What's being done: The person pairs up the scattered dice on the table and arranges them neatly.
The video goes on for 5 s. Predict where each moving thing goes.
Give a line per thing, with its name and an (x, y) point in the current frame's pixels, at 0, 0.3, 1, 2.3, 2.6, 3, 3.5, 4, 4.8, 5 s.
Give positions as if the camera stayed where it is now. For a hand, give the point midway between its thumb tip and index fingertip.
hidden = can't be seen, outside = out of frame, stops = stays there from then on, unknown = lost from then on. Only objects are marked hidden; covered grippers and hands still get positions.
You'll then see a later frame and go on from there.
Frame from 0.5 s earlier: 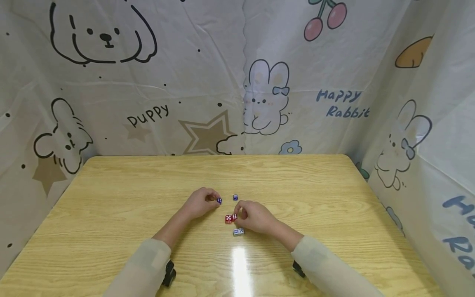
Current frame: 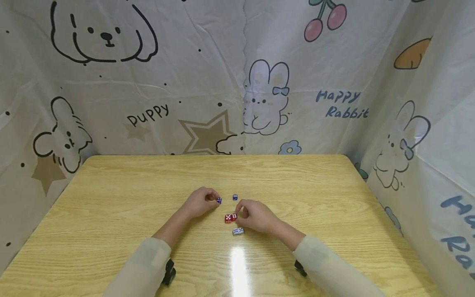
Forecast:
blue die with white pips: (235, 197) (235, 197) (235, 197) (235, 197) (235, 197) (235, 197) (236, 198) (233, 198) (226, 200) (225, 201)
right hand: (235, 215) (238, 213) (243, 204) (237, 195) (235, 195) (236, 196) (235, 197) (233, 198) (227, 200) (226, 200)

